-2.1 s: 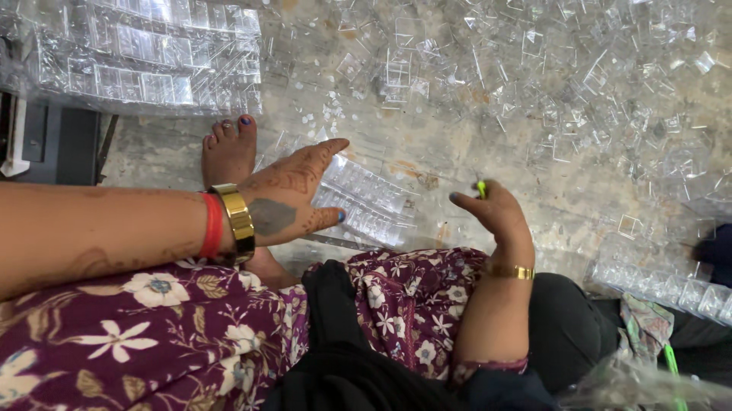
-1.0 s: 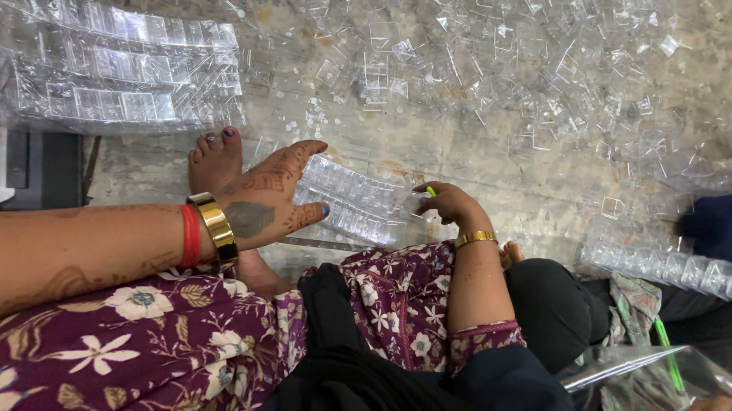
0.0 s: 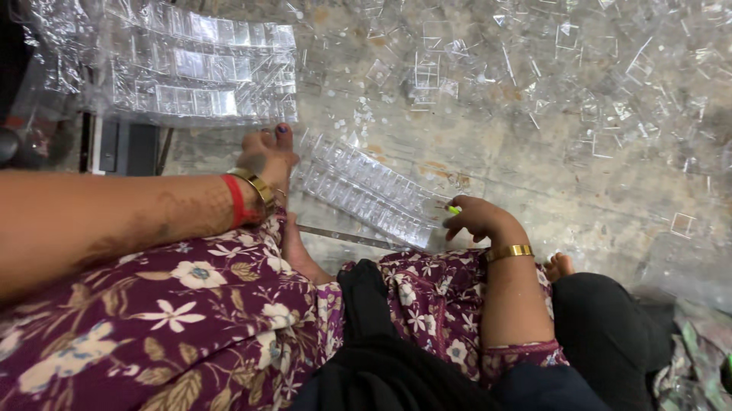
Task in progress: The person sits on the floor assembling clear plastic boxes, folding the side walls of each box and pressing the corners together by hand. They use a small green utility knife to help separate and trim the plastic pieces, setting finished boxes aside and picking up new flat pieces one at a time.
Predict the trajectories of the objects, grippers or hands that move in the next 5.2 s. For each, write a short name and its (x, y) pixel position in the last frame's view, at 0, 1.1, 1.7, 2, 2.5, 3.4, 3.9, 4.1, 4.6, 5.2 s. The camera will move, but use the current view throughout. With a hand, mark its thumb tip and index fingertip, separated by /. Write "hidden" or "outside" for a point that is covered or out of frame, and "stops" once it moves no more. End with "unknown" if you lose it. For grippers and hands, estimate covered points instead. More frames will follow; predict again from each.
green utility knife: (453, 210) (495, 160) (524, 148) (530, 159) (536, 182) (517, 179) (473, 179) (471, 153) (489, 157) (484, 155)
clear square plastic box: hidden hidden hidden hidden hidden (440, 133) (405, 193) (429, 147) (446, 146) (439, 166)
left hand: (292, 138)/(270, 140) (403, 96)/(411, 57) (550, 97)/(563, 55) (527, 116)/(545, 70) (499, 117)/(510, 77) (468, 120)/(450, 103) (397, 145)/(388, 165) (401, 120)/(401, 140) (440, 171)/(429, 105) (439, 205)/(460, 109)
right hand: (447, 225)/(448, 211) (477, 158)/(484, 152) (516, 129)/(512, 126) (532, 129)/(525, 126) (555, 147)/(546, 144) (522, 144)/(515, 140) (467, 174)/(454, 125) (428, 185)/(444, 111) (490, 164)/(473, 119) (469, 207)/(470, 157)

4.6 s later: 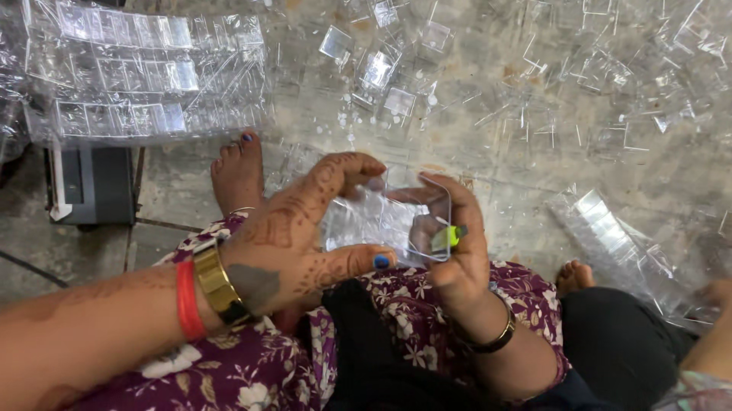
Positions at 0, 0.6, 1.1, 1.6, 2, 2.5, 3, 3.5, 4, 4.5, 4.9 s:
green utility knife: (451, 236) (450, 222) (434, 236) (430, 260) (489, 213) (497, 227) (424, 266) (422, 277) (449, 267) (440, 276) (447, 234)
clear square plastic box: (395, 223) (385, 252) (382, 255) (381, 245) (379, 221) (366, 248) (378, 285) (374, 298) (374, 290) (387, 289) hidden
left hand: (383, 264)/(376, 166) (377, 315)/(398, 195) (381, 320)/(406, 206) (383, 300)/(397, 186) (377, 231)/(363, 142) (383, 250)/(390, 179) (392, 294)/(393, 226) (394, 278)/(395, 235) (389, 269)/(398, 226) (391, 313)/(410, 234) (398, 248)/(403, 215)
right hand: (445, 257)/(436, 176) (424, 301)/(438, 216) (406, 296)/(430, 228) (407, 267)/(422, 249) (553, 182)/(499, 208) (507, 252)/(477, 224) (413, 363)/(419, 257) (384, 356)/(423, 265) (384, 347)/(429, 286) (418, 332)/(431, 267) (419, 237)/(427, 233)

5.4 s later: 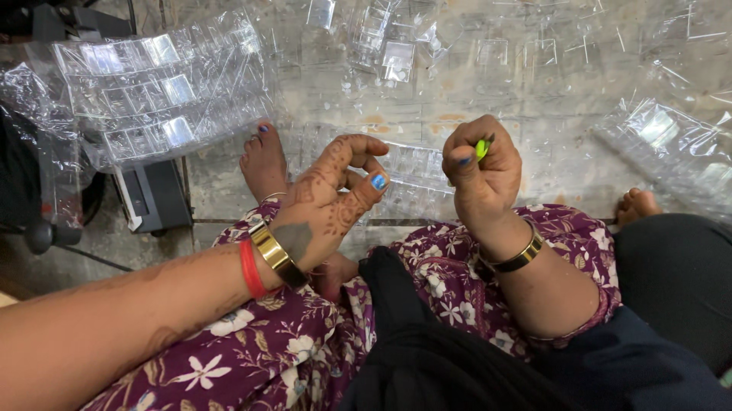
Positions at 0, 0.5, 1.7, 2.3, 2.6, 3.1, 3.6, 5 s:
green utility knife: (482, 150) (470, 154) (419, 169) (442, 176) (435, 193) (438, 229) (402, 217) (426, 246)
clear square plastic box: hidden hidden (379, 167) (391, 210) (402, 241) (376, 234) (350, 281) (371, 270)
clear plastic box piece: hidden hidden hidden (348, 249) (352, 275) (339, 261) (302, 299) (314, 291)
left hand: (382, 185)/(381, 153) (344, 228)/(338, 215) (340, 246)/(297, 113) (346, 241)/(382, 148) (358, 246)/(412, 188) (346, 239)/(390, 168) (331, 236)/(362, 230) (357, 213)/(388, 244)
right hand: (463, 155)/(461, 153) (461, 135)/(459, 144) (380, 219)/(389, 132) (446, 232)/(419, 155) (439, 286)/(419, 186) (413, 255)/(435, 219) (403, 295)/(400, 212) (425, 286)/(436, 242)

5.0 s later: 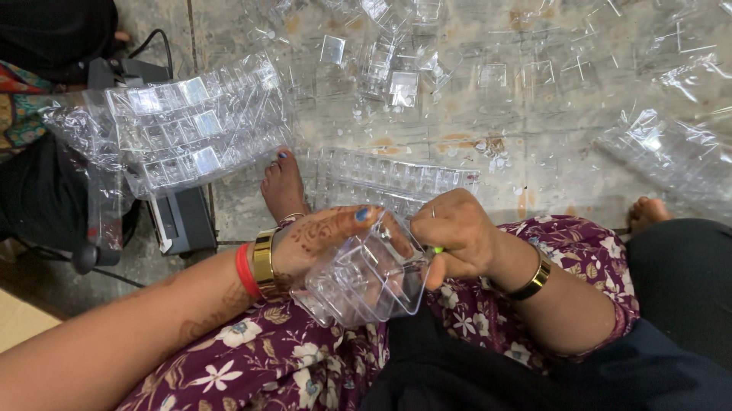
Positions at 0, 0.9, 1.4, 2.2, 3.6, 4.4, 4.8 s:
green utility knife: (436, 249) (517, 124) (448, 132) (443, 162) (421, 187) (427, 199) (422, 180)
clear square plastic box: (383, 272) (475, 104) (438, 144) hidden (436, 143) stops
clear plastic box piece: (329, 291) (328, 214) (327, 204) (367, 197) (369, 203) (367, 189) (376, 197)
left hand: (368, 216)/(399, 247) (314, 158)/(342, 170) (336, 211)/(322, 156) (349, 236)/(338, 148) (358, 247)/(356, 154) (359, 235)/(346, 149) (371, 239)/(355, 156)
right hand: (436, 286)/(446, 246) (463, 139)/(495, 84) (437, 163)/(451, 113) (422, 210)/(425, 163) (407, 244)/(425, 194) (398, 211)/(422, 195) (394, 237)/(423, 187)

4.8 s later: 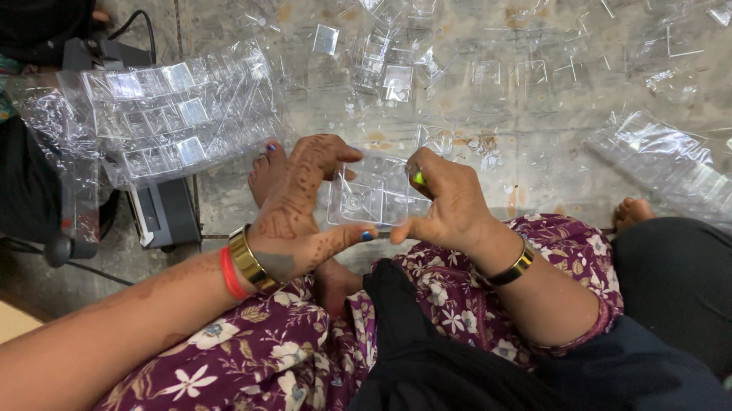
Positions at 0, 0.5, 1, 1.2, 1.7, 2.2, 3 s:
green utility knife: (419, 178) (424, 184) (414, 203) (435, 172) (441, 178) (444, 169) (428, 191)
clear plastic box piece: (373, 194) (356, 181) (369, 184) (380, 190) (379, 216) (380, 223) (382, 197)
left hand: (368, 237)/(353, 152) (365, 209)/(341, 149) (354, 193)/(338, 147) (338, 186)/(343, 143) (326, 193)/(371, 173) (337, 197)/(379, 201) (372, 232)/(369, 154)
right hand: (390, 235)/(419, 185) (388, 211)/(415, 186) (381, 216)/(394, 166) (426, 188)/(411, 161) (414, 189)/(401, 169) (418, 179)/(399, 156) (402, 221)/(390, 155)

